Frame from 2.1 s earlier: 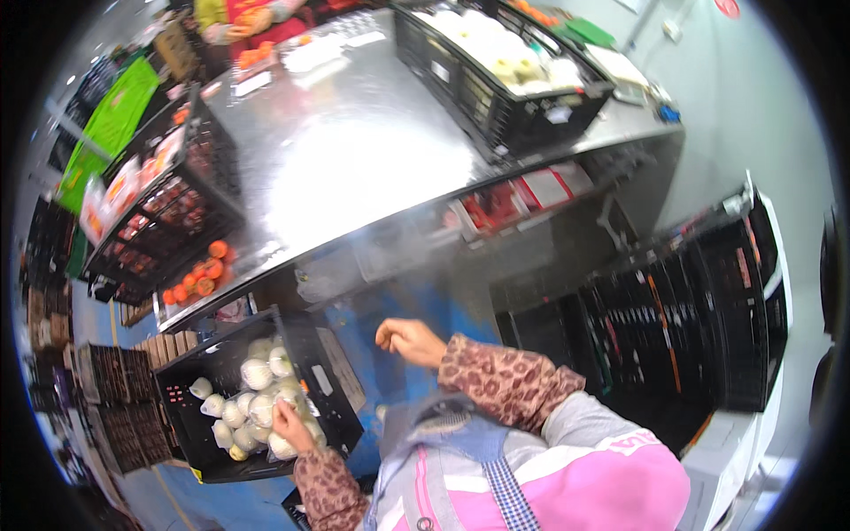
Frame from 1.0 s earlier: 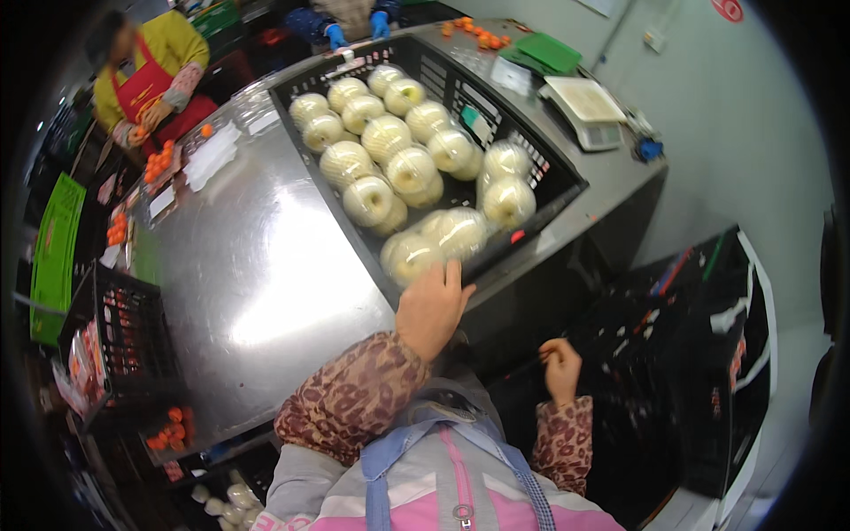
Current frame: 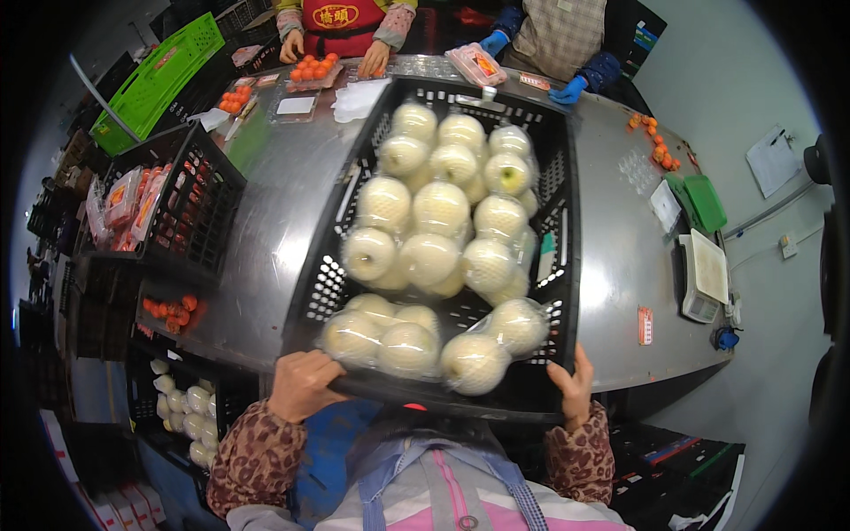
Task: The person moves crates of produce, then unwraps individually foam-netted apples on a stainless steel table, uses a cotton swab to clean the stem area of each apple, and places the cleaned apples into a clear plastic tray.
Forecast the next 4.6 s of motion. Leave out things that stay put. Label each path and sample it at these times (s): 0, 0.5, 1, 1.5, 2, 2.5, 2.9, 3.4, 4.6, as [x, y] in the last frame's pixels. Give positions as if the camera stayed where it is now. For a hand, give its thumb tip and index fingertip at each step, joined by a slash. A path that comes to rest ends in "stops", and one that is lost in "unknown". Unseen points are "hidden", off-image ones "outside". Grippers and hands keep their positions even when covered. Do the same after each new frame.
black crate of packaged apples: [438, 246] [325, 232] [331, 236] [323, 222] stops
clear bag of cotton swabs: hidden hidden hidden [732, 276] [732, 276] [725, 268] [713, 264] [722, 261] [620, 265]
clear clamshell pack of netted apples: [494, 345] [353, 322] [340, 321] hidden hidden hidden hidden hidden [336, 315]
left hand: [352, 391]/[334, 377] [236, 370]/[224, 355] [231, 380]/[215, 371] [538, 361]/[526, 371] [569, 342]/[556, 354] [544, 359]/[544, 377] [564, 391]/[563, 411] [573, 391]/[571, 408] [324, 318]/[323, 304]
right hand: [549, 367]/[555, 334] [386, 346]/[416, 303] [472, 338]/[463, 327] [672, 328]/[668, 322] [694, 334]/[690, 330] [719, 275]/[722, 273] [704, 272]/[711, 270] [725, 256]/[723, 258] [583, 305]/[580, 301]

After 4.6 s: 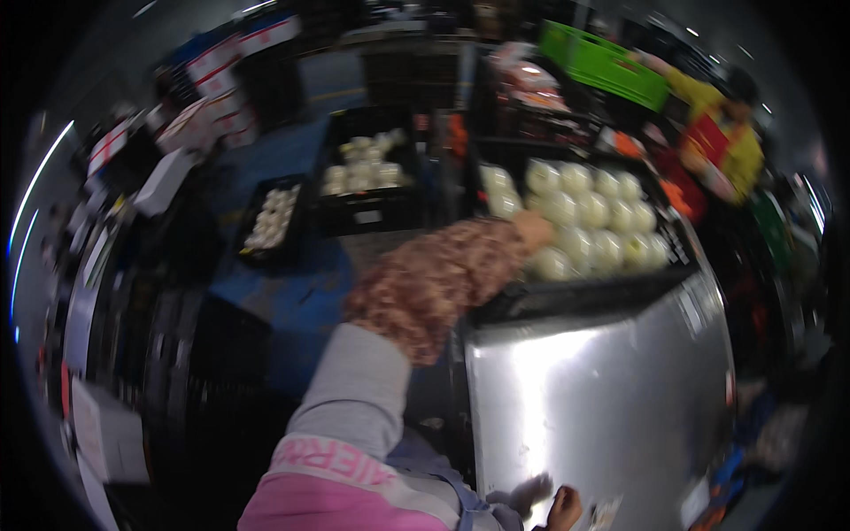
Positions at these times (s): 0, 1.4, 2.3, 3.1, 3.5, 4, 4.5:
clear clamshell pack of netted apples: [542, 252] [583, 429] [581, 428] [581, 430] [586, 428] [568, 431] [566, 434]
pale yellow apple: hidden [564, 448] hidden hidden hidden [551, 455] [549, 462]
white foam net sleeve: hidden [564, 448] hidden hidden hidden [551, 455] [549, 462]
left hand: [530, 246]/[539, 244] [546, 439]/[553, 443] [521, 403]/[525, 403] [528, 427]/[539, 417] [532, 415]/[540, 404] [534, 405]/[530, 402] [522, 419]/[520, 414]
right hand: [562, 490]/[563, 488] [541, 507]/[543, 504] [531, 407]/[546, 392] [540, 398]/[549, 403] [540, 400]/[550, 403] [561, 433]/[575, 434] [656, 452]/[674, 435]

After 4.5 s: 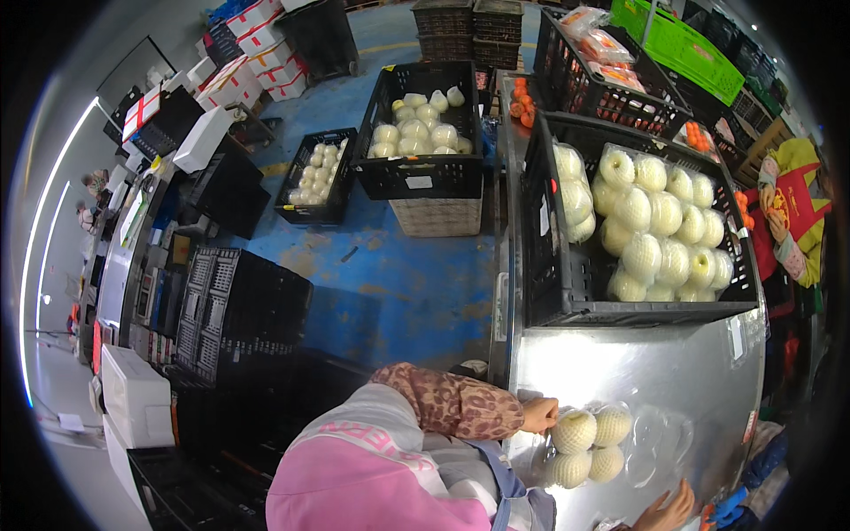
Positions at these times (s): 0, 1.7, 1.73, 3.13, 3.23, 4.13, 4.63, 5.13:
clear bag of cotton swabs: hidden [575, 489] [573, 489] [550, 512] stops
clear clamshell pack of netted apples: [591, 446] [582, 431] stops
left hand: [554, 423]/[552, 417] [583, 477]/[591, 466] [582, 483]/[588, 472] [537, 511]/[528, 507] [537, 508]/[529, 505] [546, 518]/[539, 515] stops
right hand: [667, 490]/[688, 479] [579, 521]/[583, 516] [575, 521]/[580, 515] [528, 522]/[533, 526] [524, 518]/[531, 522] [535, 520]/[536, 517] [533, 519]/[537, 516] [538, 523]/[539, 517]

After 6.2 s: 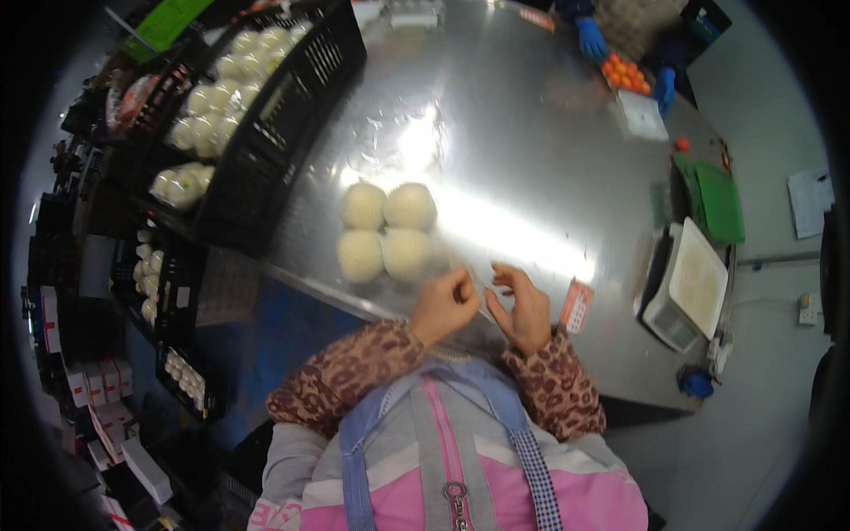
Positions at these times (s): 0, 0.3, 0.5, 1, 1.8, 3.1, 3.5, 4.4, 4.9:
clear bag of cotton swabs: [473, 285] [475, 279] [491, 270] [479, 277] [473, 283] [587, 263] [612, 268] stops
clear clamshell pack of netted apples: [386, 228] [386, 228] [386, 228] [386, 228] [386, 228] [386, 228] [386, 228] [351, 191] [338, 182]
pale yellow apple: [408, 255] [408, 255] [408, 255] [408, 255] [408, 255] [408, 255] [408, 255] [360, 220] [344, 206]
white foam net sleeve: [408, 255] [408, 255] [408, 255] [408, 255] [408, 255] [408, 255] [408, 255] [360, 220] [344, 206]
left hand: [473, 294]/[462, 295] [485, 300]/[472, 300] [472, 280]/[455, 261] [469, 277]/[464, 262] [466, 283]/[461, 273] [439, 272]/[437, 254] [352, 262]/[337, 240] [322, 235]/[322, 188] [314, 230]/[306, 184]
right hand: [492, 294]/[497, 282] [502, 296]/[488, 282] [513, 292]/[496, 266] [507, 287]/[500, 270] [493, 287]/[493, 278] [604, 279]/[598, 278] [592, 296]/[588, 298] [396, 224]/[411, 214] [343, 243]/[378, 193]

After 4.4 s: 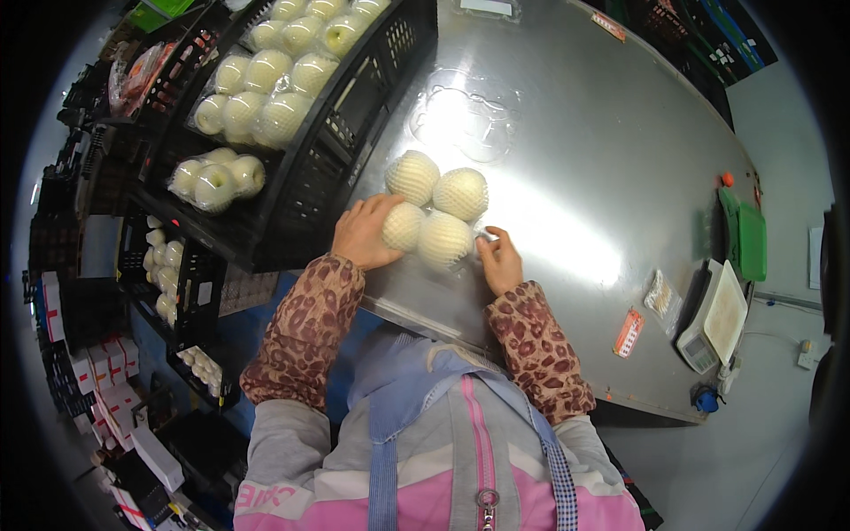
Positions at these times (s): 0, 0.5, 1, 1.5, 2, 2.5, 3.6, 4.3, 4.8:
clear clamshell pack of netted apples: [436, 206] [421, 194] stops
pale yellow apple: [445, 240] [430, 224] [430, 221] [439, 221] [459, 240] [454, 251] [456, 292] [462, 302] [466, 301]
white foam net sleeve: [445, 240] [431, 225] [434, 222] [438, 218] [467, 247] [480, 266] [549, 284] [567, 267] [567, 267]
left hand: [396, 251]/[401, 198] [387, 244]/[381, 192] [440, 252]/[425, 204] [443, 235]/[423, 194] [449, 244]/[439, 217] [444, 245]/[446, 225] [430, 255]/[475, 272] [437, 265]/[479, 282] [435, 268]/[479, 281]
right hand: [477, 243]/[489, 230] [419, 261]/[461, 208] [452, 243]/[469, 212] [462, 253]/[465, 245] [491, 246]/[485, 236] [496, 260]/[490, 251] [567, 286]/[571, 279] [498, 351]/[487, 352] [497, 364]/[498, 363]

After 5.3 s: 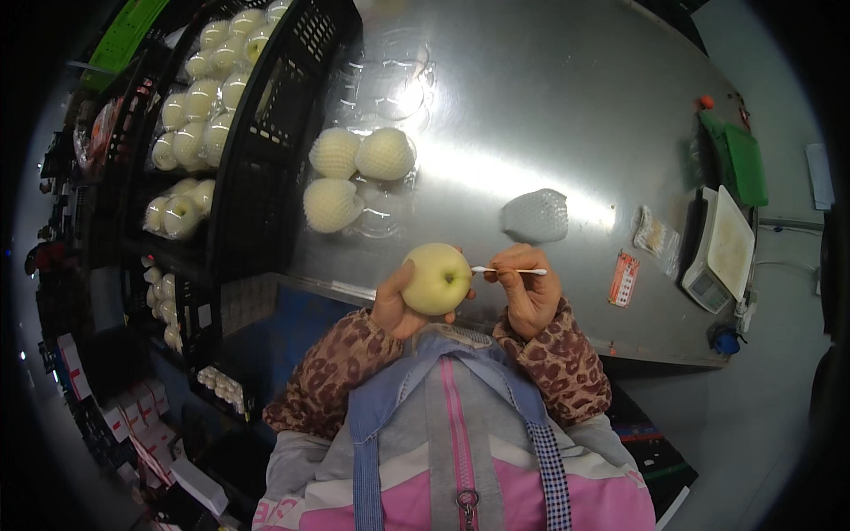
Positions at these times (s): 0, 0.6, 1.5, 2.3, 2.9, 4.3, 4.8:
pale yellow apple: [436, 279] [433, 288] [300, 376] [391, 380] [394, 376] [396, 362] [391, 350]
cotton swab: [509, 271] [481, 280] [427, 318] [423, 373] [431, 370] [461, 359] [460, 319]
left hand: [402, 254]/[455, 250] [412, 271]/[456, 258] [303, 371]/[292, 352] [362, 378]/[405, 341] [374, 384]/[404, 334] [367, 364]/[405, 319] [345, 341]/[404, 312]
right hand: [501, 273]/[497, 270] [471, 279]/[471, 284] [414, 328]/[415, 323] [419, 379]/[417, 376] [425, 376]/[423, 373] [440, 371]/[441, 366] [457, 321]/[449, 332]

